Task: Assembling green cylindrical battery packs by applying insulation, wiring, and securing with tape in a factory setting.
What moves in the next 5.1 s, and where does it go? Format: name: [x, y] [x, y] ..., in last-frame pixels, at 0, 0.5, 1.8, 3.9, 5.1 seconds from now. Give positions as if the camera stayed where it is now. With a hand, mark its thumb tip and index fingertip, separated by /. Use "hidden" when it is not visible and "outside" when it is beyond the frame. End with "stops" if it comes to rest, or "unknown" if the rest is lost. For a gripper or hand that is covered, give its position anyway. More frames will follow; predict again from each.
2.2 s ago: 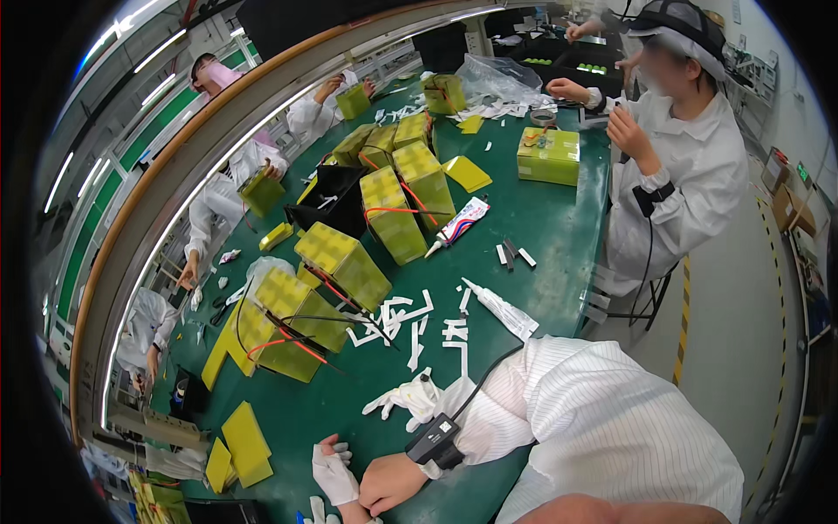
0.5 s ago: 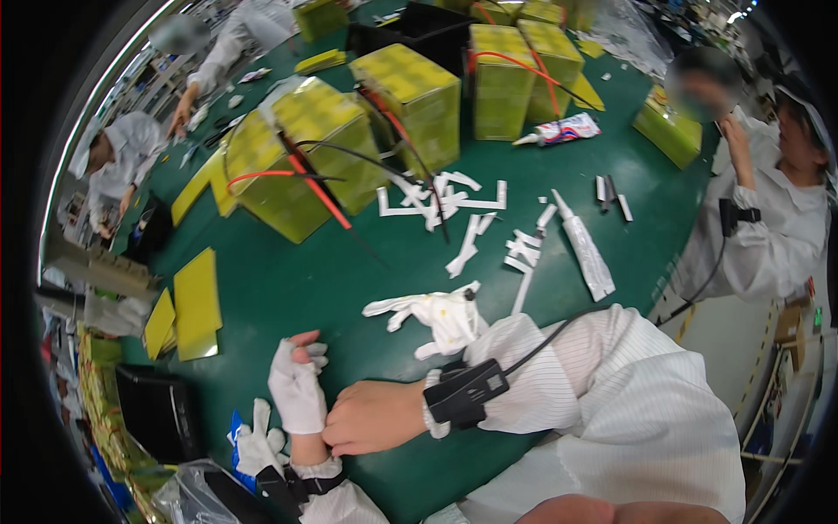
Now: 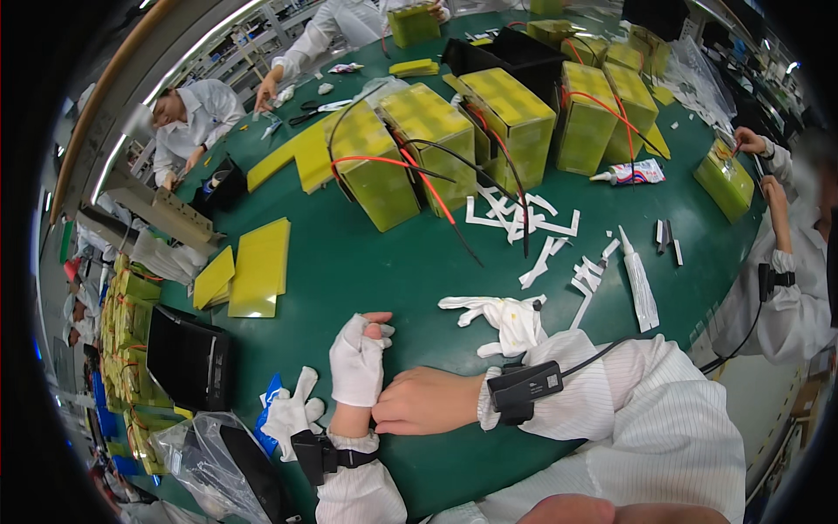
left hand: [372, 320]/[385, 319] [380, 318]/[390, 316] [392, 310]/[396, 307] [384, 312]/[393, 308] [398, 303]/[401, 299]
right hand: [384, 432]/[393, 419] [389, 429]/[394, 417] [398, 421]/[402, 411] [393, 423]/[395, 414] [405, 404]/[408, 396]

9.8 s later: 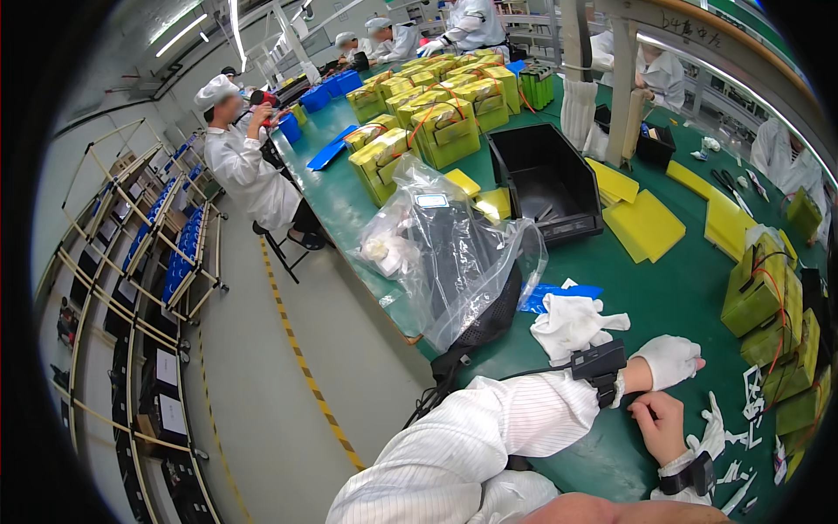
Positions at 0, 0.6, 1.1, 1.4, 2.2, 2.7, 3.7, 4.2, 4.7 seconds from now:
left hand: [695, 362]/[687, 366] [695, 364]/[686, 367] [691, 367]/[686, 368] [684, 365]/[682, 365] [683, 363]/[679, 366] [683, 364]/[680, 366] [683, 364]/[680, 365] [687, 328]/[685, 338] [697, 355]/[690, 359]
right hand: [637, 405]/[636, 409] [634, 409]/[635, 410] [632, 411]/[633, 410] [625, 413]/[628, 410] [623, 413]/[625, 410] [623, 412]/[626, 411] [621, 416]/[622, 412] [693, 369]/[691, 345] [656, 388]/[680, 342]

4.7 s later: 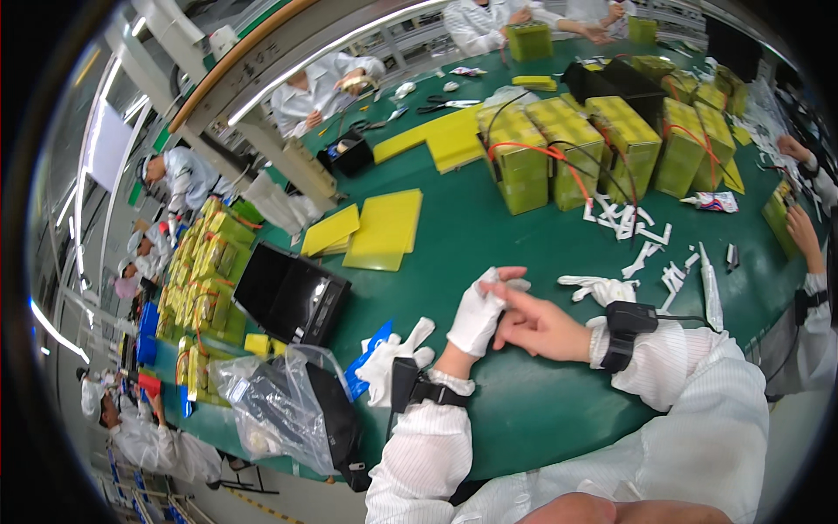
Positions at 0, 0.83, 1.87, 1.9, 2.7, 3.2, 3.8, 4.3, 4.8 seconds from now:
left hand: [504, 280]/[519, 272] [502, 278]/[526, 297] [506, 276]/[530, 295] [508, 276]/[531, 295] [508, 276]/[531, 295] [508, 278]/[531, 296] [505, 278]/[527, 298] [503, 277]/[528, 295] [494, 280]/[520, 298]
right hand: [507, 335]/[485, 283] [500, 345]/[481, 307] [503, 345]/[483, 301] [503, 345]/[484, 302] [504, 346]/[484, 311] [502, 342]/[481, 296] [500, 345]/[480, 301] [500, 345]/[477, 297] [494, 347]/[472, 299]

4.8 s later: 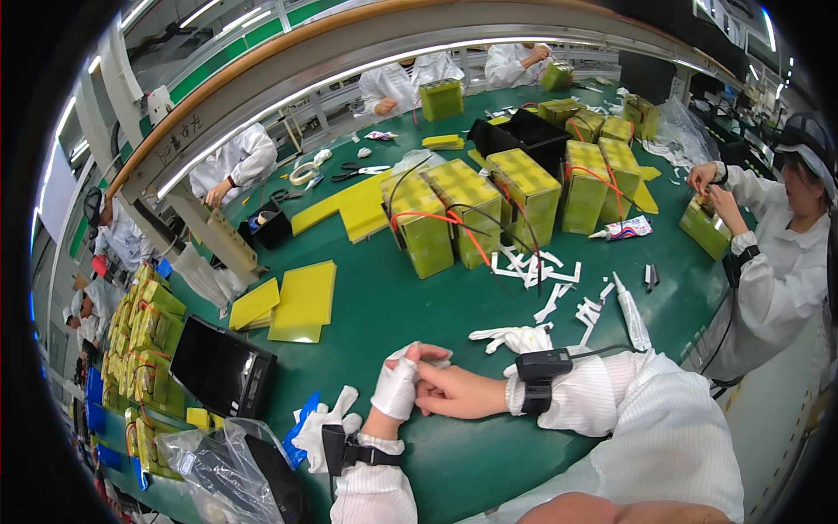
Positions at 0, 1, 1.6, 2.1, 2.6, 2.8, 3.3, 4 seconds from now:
large black foam box: [642, 13] [642, 13] [642, 13] [642, 13] outside outside outside hidden
left hand: [410, 343]/[440, 356] [400, 321]/[435, 328] [435, 366]/[427, 357] [440, 380]/[419, 359] [452, 381]/[430, 352] [442, 393]/[423, 367] [439, 391]/[420, 368] [444, 387]/[420, 357]
right hand: [421, 404]/[393, 362] [650, 318]/[613, 192] [638, 37]/[624, 6] outside outside outside outside [705, 159]/[701, 148]

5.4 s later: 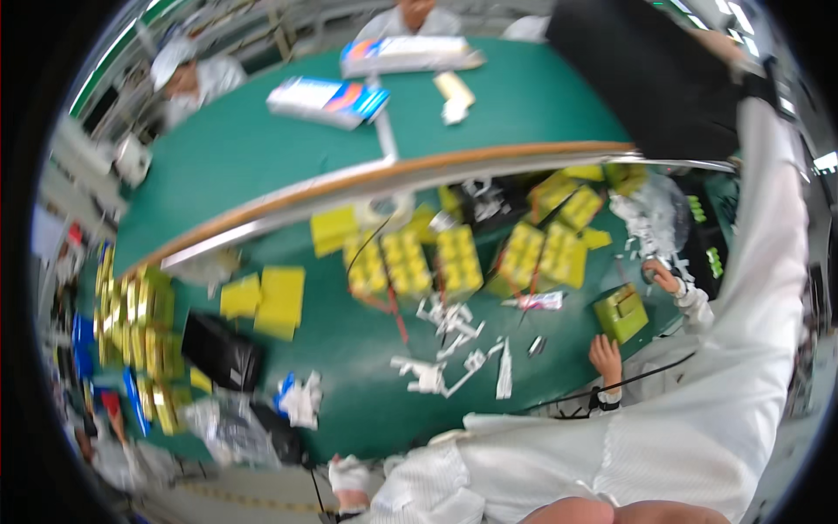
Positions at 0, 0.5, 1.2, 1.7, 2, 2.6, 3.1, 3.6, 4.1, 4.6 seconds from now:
large black foam box: [648, 76] [653, 78] [651, 75] [645, 63] [654, 65] [650, 69] [661, 72] [655, 67] [666, 76] [656, 66]
left hand: [333, 452]/[337, 457] [349, 411]/[360, 406] [353, 410]/[366, 408] [345, 425]/[363, 416] [341, 429]/[365, 416] [334, 439]/[362, 422] [332, 435]/[362, 421] [331, 439]/[360, 426] [332, 439]/[362, 425] [329, 445]/[357, 432]
right hand: [700, 48]/[690, 33] [677, 37]/[689, 37] [671, 39]/[674, 39] [645, 75]/[635, 47] [523, 258]/[502, 217] [428, 393]/[411, 366] [687, 21]/[685, 29] [600, 172]/[589, 149] [424, 395]/[416, 379] [642, 118]/[634, 97]

